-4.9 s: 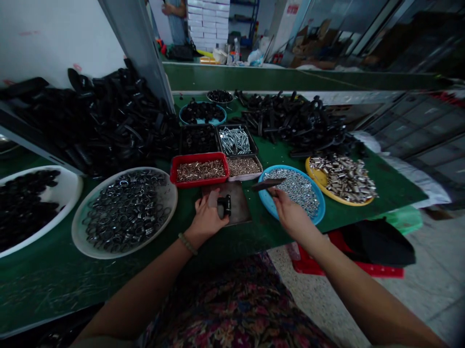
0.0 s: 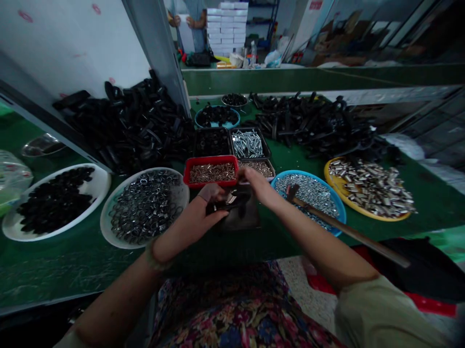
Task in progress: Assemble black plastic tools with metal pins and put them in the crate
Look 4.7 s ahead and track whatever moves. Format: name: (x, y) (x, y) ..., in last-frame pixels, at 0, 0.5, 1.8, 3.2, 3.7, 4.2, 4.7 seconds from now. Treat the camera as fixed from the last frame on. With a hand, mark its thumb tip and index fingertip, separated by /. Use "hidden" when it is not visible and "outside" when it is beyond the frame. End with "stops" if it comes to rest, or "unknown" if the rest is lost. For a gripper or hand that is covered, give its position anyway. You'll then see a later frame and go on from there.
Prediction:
wooden-handled hammer: (325, 217) (325, 217) (325, 217) (249, 201) (275, 205) (299, 209) (323, 212)
black plastic hand-grip tool body: (222, 205) (224, 213) (236, 212) (233, 207) (238, 203) (232, 206) (232, 206)
curved black plastic lever handle: (240, 200) (227, 200) (240, 202) (235, 198) (243, 210) (242, 214) (242, 214)
left hand: (228, 205)/(231, 193) (215, 167)/(219, 168) (229, 204)/(235, 203) (230, 216)/(229, 193) (233, 203)/(239, 202) (249, 166)/(247, 168) (253, 159)/(254, 160)
right hand: (237, 171)/(232, 181) (229, 163)/(226, 166) (250, 203)/(248, 200) (251, 204)/(246, 197) (291, 188)/(292, 180) (258, 166)/(258, 166) (247, 191)/(245, 193)

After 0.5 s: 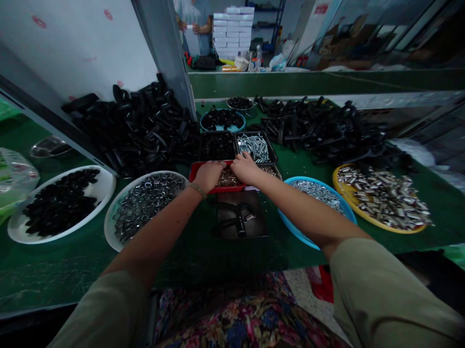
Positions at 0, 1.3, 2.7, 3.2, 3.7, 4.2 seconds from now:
wooden-handled hammer: (339, 229) (339, 229) (258, 214) (286, 219) (312, 223) (336, 227)
black plastic hand-grip tool body: (230, 222) (242, 223) (240, 217) (244, 214) (239, 216) (239, 216)
curved black plastic lever handle: (232, 209) (247, 212) (241, 208) (250, 221) (248, 224) (248, 224)
left hand: (221, 175)/(225, 175) (235, 214)/(241, 213) (236, 226)/(235, 203) (240, 213)/(246, 212) (255, 174)/(253, 176) (260, 167)/(261, 168)
right hand: (235, 170)/(232, 173) (257, 213)/(254, 210) (259, 216)/(253, 207) (300, 198)/(300, 190) (265, 174)/(265, 173) (254, 200)/(252, 202)

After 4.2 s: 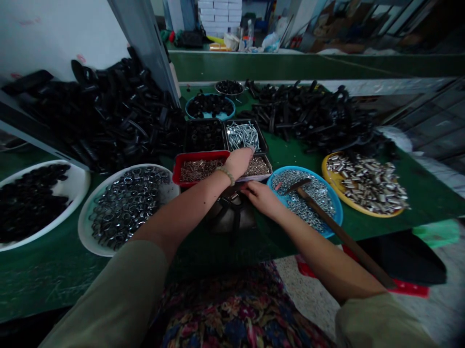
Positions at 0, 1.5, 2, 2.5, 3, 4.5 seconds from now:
wooden-handled hammer: (324, 217) (312, 206) (252, 200) (247, 214) (285, 210) hidden
left hand: (250, 156)/(251, 158) (229, 216)/(232, 206) (227, 217)/(231, 205) (236, 167)/(233, 167) (247, 160)/(248, 160) (234, 203)/(235, 202)
right hand: (243, 192)/(241, 194) (310, 211)/(310, 202) (260, 209)/(255, 192) (256, 224)/(250, 205) (284, 216)/(278, 198) unknown

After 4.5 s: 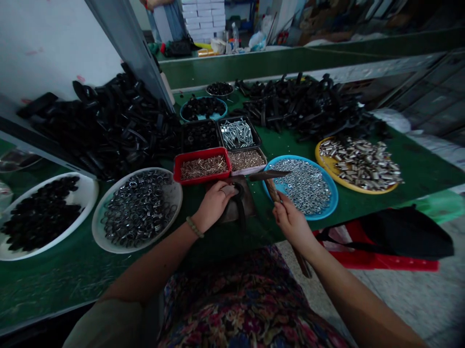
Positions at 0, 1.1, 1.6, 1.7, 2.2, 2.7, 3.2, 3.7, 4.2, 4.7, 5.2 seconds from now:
wooden-handled hammer: hidden (261, 199) (264, 199) (271, 199) (309, 203) stops
black plastic hand-grip tool body: (234, 198) (228, 203) (224, 202) (223, 205) (222, 203) (222, 203) (244, 195) (184, 220) (127, 244) (71, 267) (71, 267)
curved black plastic lever handle: (240, 209) (239, 210) (234, 210) (233, 212) (233, 208) (241, 207) (255, 205) (193, 227) (136, 248) (83, 267) (83, 267)
silver threaded bolt: hidden hidden hidden hidden hidden hidden hidden hidden hidden (242, 173) (222, 190)
left hand: (232, 194)/(233, 193) (227, 216)/(226, 197) (211, 222)/(217, 211) (164, 205)/(169, 196) (68, 200)/(66, 204) (199, 202)/(198, 196) (216, 218)/(220, 206) unknown

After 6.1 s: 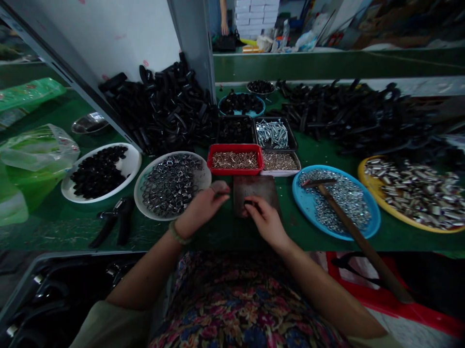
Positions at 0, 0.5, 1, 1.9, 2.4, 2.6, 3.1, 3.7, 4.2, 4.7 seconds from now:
silver threaded bolt: (246, 207) (248, 204) (351, 202) (301, 203) (272, 196) (272, 194) (271, 192) (269, 211) (270, 219) hidden
small black plastic knob: (248, 204) (255, 216) (353, 216) (311, 212) (283, 205) (281, 202) (277, 201) (276, 219) (274, 229) (277, 227)
black plastic hand-grip tool body: hidden hidden hidden hidden hidden hidden (206, 157) (253, 206) (258, 210) (260, 215)
left hand: (222, 193)/(226, 188) (219, 184)/(217, 182) (327, 201)/(334, 201) (293, 201)/(295, 201) (274, 184)/(281, 173) (227, 148)/(229, 145) (213, 152)/(207, 138) (268, 206)/(260, 195) (269, 217)/(264, 204) (273, 229)/(266, 208)
right hand: (249, 208)/(245, 200) (258, 220)/(248, 214) (353, 221)/(350, 210) (312, 213)/(302, 206) (285, 206)/(282, 201) (284, 206)/(281, 200) (282, 205)/(276, 197) (281, 222)/(273, 214) (277, 234)/(268, 227) (281, 229)/(273, 215)

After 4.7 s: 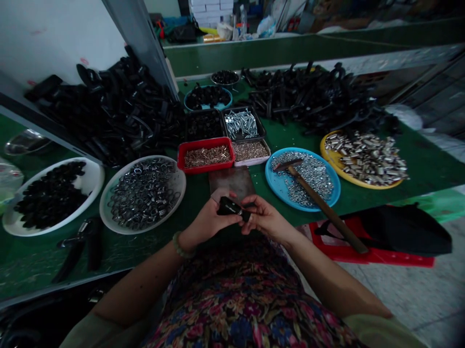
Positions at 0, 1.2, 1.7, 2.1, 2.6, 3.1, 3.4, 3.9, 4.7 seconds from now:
wooden-handled hammer: (318, 199) (318, 199) (318, 199) (318, 199) (267, 181) (294, 179) (317, 185) stops
black plastic hand-grip tool body: (229, 207) (233, 190) (233, 191) (232, 191) (232, 189) (235, 191) (227, 175) (231, 176) (225, 182)
shiny metal coil spring: hidden hidden hidden hidden hidden hidden hidden (323, 143) (237, 179)
left hand: (242, 218)/(234, 199) (232, 200)/(233, 181) (233, 199)/(230, 181) (234, 199)/(230, 179) (234, 199)/(229, 179) (235, 196)/(240, 184) (222, 163)/(230, 165) (240, 176)/(228, 164) (236, 184)/(228, 167)
right hand: (248, 217)/(243, 204) (221, 154)/(221, 154) (239, 180)/(239, 182) (241, 184)/(239, 180) (268, 183)/(264, 176) (286, 183)/(286, 171) (339, 161)/(335, 158) (324, 146)/(322, 142) (238, 178)/(238, 177)

